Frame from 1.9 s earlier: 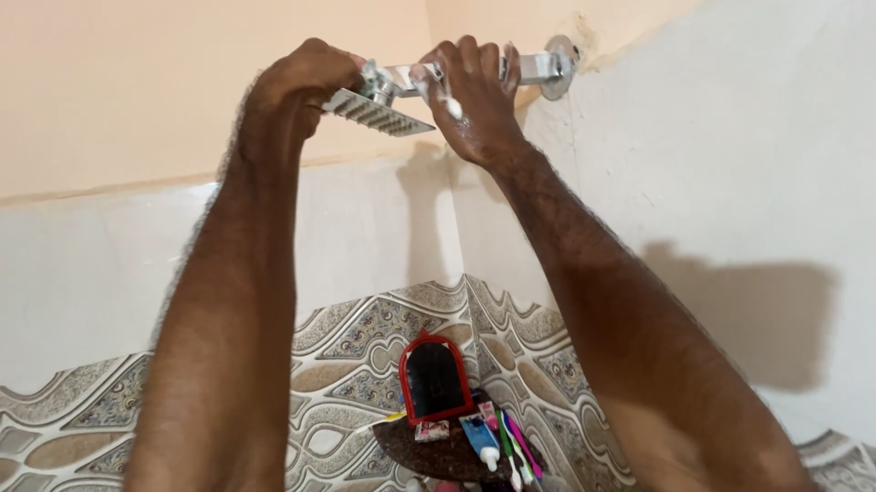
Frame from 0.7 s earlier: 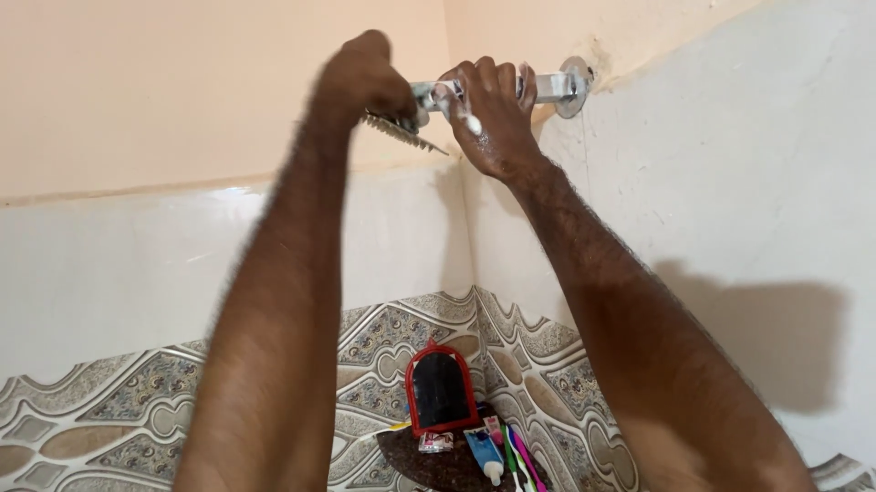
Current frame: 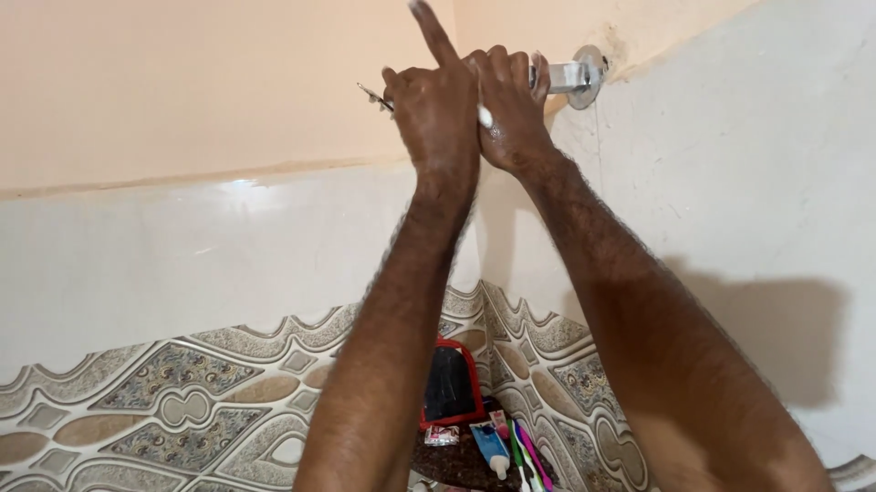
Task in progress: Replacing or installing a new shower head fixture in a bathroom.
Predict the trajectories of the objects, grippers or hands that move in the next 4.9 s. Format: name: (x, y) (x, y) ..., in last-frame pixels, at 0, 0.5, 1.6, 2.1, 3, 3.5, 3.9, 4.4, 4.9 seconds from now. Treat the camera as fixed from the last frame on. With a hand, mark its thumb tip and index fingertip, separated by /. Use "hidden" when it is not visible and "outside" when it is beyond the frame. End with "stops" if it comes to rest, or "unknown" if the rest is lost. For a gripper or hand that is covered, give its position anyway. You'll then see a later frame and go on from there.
square chrome shower head: (383, 104) (402, 119) (421, 132) (412, 129) (408, 120) (408, 121) (410, 122) (413, 124) (387, 104)
left hand: (442, 81)/(406, 9) (427, 108)/(402, 97) (417, 95)/(395, 76) (387, 90)/(387, 82) (418, 83)/(394, 100) (424, 92)/(397, 80) (439, 89)/(417, 74) (434, 109)/(406, 97) (452, 86)/(420, 23)
right hand: (450, 109)/(472, 52) (463, 94)/(469, 58) (475, 99)/(478, 63) (471, 99)/(472, 66) (474, 93)/(476, 67) (474, 95)/(473, 61) (474, 92)/(480, 59) (479, 95)/(484, 58) (478, 102)/(486, 59)

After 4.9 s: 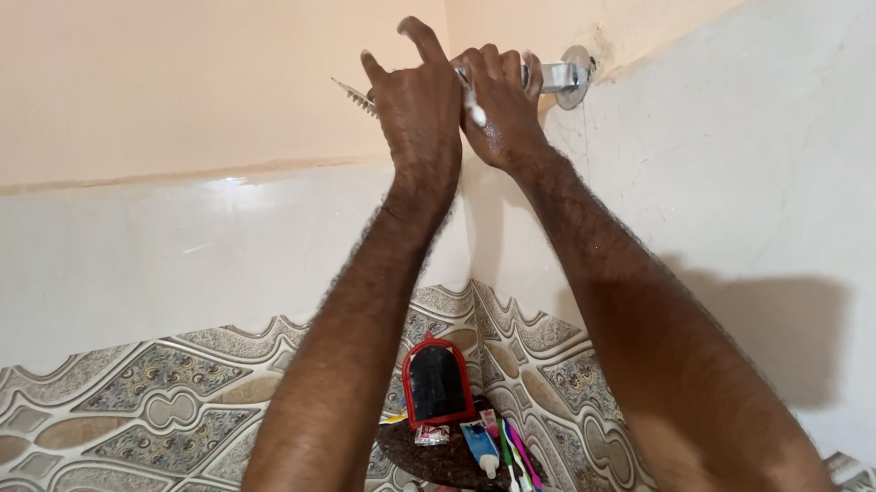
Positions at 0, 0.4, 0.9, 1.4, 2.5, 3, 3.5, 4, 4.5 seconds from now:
square chrome shower head: (364, 102) (394, 125) (408, 123) (354, 95) (367, 94) (369, 91) (422, 123) (437, 132) (429, 129)
left hand: (430, 84)/(394, 22) (416, 108)/(382, 89) (409, 96)/(369, 54) (419, 83)/(374, 23) (429, 94)/(389, 20) (432, 96)/(397, 42) (433, 109)/(399, 82) (414, 100)/(377, 51) (416, 106)/(402, 71)
right hand: (455, 100)/(462, 58) (459, 95)/(464, 60) (462, 94)/(464, 62) (458, 88)/(463, 57) (464, 74)/(462, 64) (464, 73)/(464, 62) (468, 87)/(463, 65) stops

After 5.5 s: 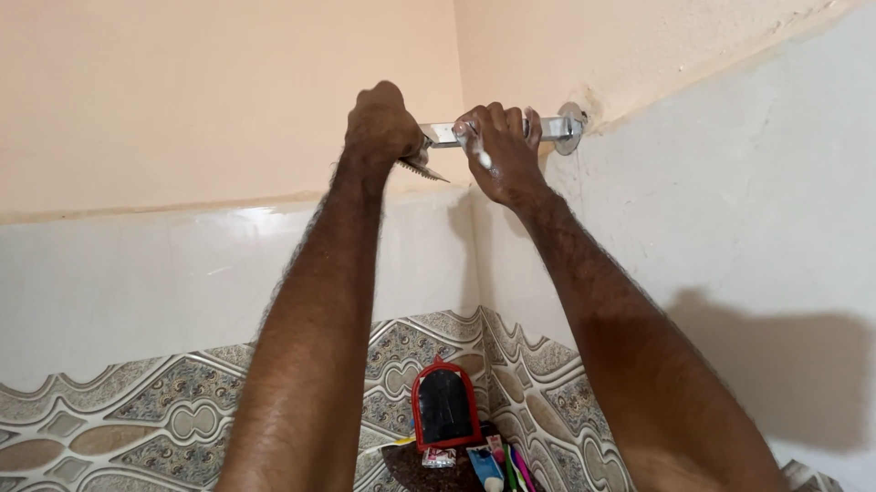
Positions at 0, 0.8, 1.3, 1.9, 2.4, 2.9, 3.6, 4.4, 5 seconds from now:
square chrome shower head: (418, 167) (442, 173) (409, 166) (421, 164) (416, 165) (437, 171) (420, 165) (422, 160) (448, 176)
left hand: (425, 150)/(404, 129) (422, 135)/(411, 122) (401, 134)/(394, 135) (416, 144)/(408, 142) (416, 143)/(404, 128) (433, 147)/(421, 130) (427, 151)/(409, 149) (407, 141)/(390, 144) (428, 145)/(419, 131)

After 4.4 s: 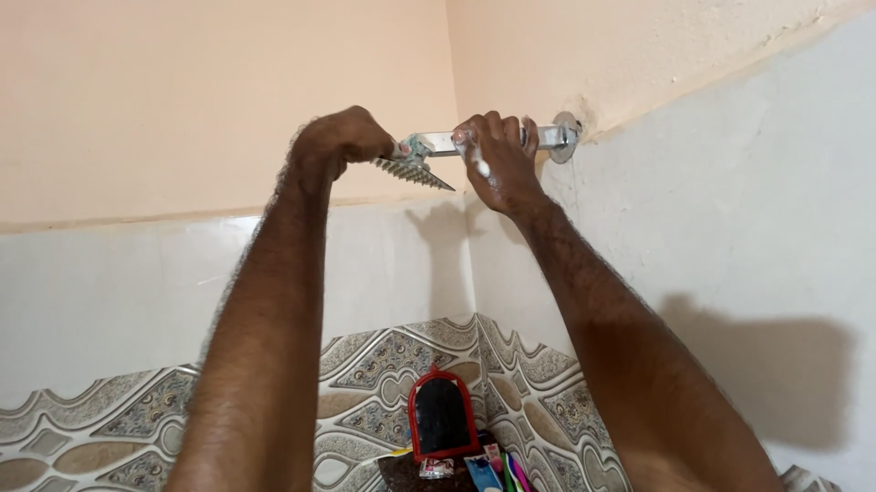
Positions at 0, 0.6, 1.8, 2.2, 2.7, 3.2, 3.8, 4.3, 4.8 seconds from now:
square chrome shower head: (412, 171) (437, 187) hidden (439, 187) (443, 189) (407, 166) (406, 168) (412, 170) (430, 174)
green scrub pad: (411, 149) hidden hidden hidden (425, 158) (414, 161) (404, 156) (410, 158) (455, 187)
left hand: (396, 152)/(380, 155) (416, 155)/(407, 142) (424, 168)/(420, 162) (437, 177)/(421, 170) (437, 175)/(408, 158) (433, 169)/(391, 145) (444, 182)/(394, 153) (447, 196)/(399, 146) (424, 169)/(409, 145)
right hand: (470, 153)/(463, 130) (470, 152)/(466, 136) (477, 158)/(472, 136) (479, 164)/(475, 137) (479, 151)/(479, 140) (413, 167)/(398, 153) (406, 165)/(390, 148) (417, 167)/(395, 144) (457, 195)/(439, 172)

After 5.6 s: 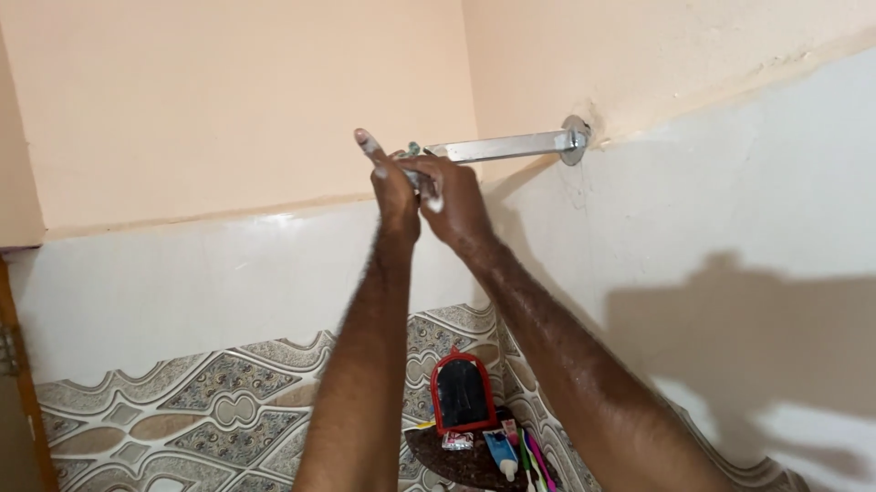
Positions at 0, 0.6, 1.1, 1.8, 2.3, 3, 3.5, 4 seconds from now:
green scrub pad: (415, 164) (429, 189) (427, 184) (395, 167) (425, 183) (433, 207) (406, 166) (394, 161)
left hand: (360, 136)/(409, 153) (376, 140)/(399, 155) (386, 153)/(405, 155) (354, 139)/(397, 142) (363, 133)/(392, 139) (374, 132)/(390, 134) (357, 132)/(387, 127) (352, 138)/(378, 126)
right hand: (420, 196)/(405, 167) (439, 189)/(455, 172) (436, 196)/(438, 178) (409, 181)/(383, 154) (441, 202)/(416, 178) (438, 220)/(427, 190) (418, 192)/(401, 157) (406, 192)/(386, 163)

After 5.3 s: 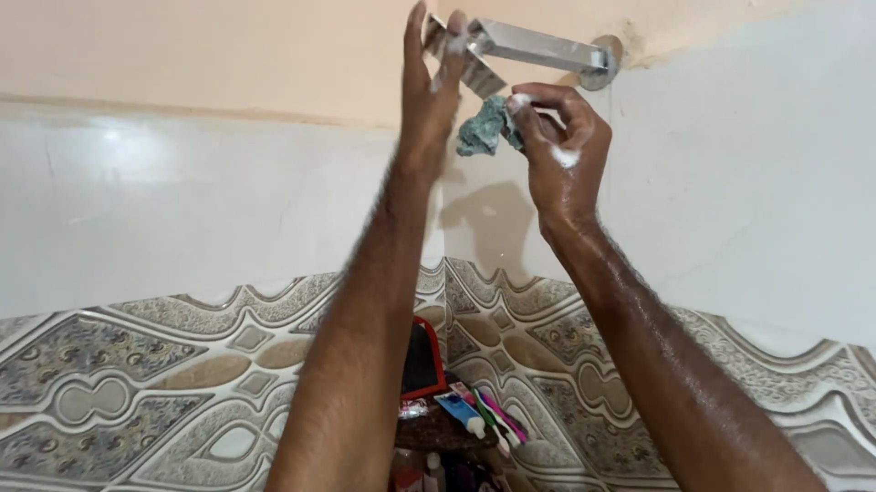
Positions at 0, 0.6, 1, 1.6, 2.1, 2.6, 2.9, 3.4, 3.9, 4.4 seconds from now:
square chrome shower head: (463, 57) (426, 58) (445, 77) (452, 83) (443, 86) (453, 85) (459, 88) (454, 81) stops
green scrub pad: (489, 127) (440, 133) (402, 129) (423, 71) (408, 63) (428, 68) (429, 74) (415, 86) (404, 84) (432, 108)
left hand: (460, 37)/(423, 5) (434, 136)/(439, 118) (388, 125)/(385, 111) (428, 73)/(408, 52) (405, 63)/(399, 43) (422, 69)/(418, 42) (426, 73)/(425, 47) (405, 77)/(395, 61) (401, 85)/(383, 66) (424, 112)/(409, 90)
right hand: (516, 105)/(517, 97) (465, 87)/(456, 72) (466, 46)/(454, 29) (474, 63)/(461, 42) (464, 76)/(465, 36) (474, 75)/(460, 34) (478, 65)/(462, 37) (485, 55)/(470, 25) stops

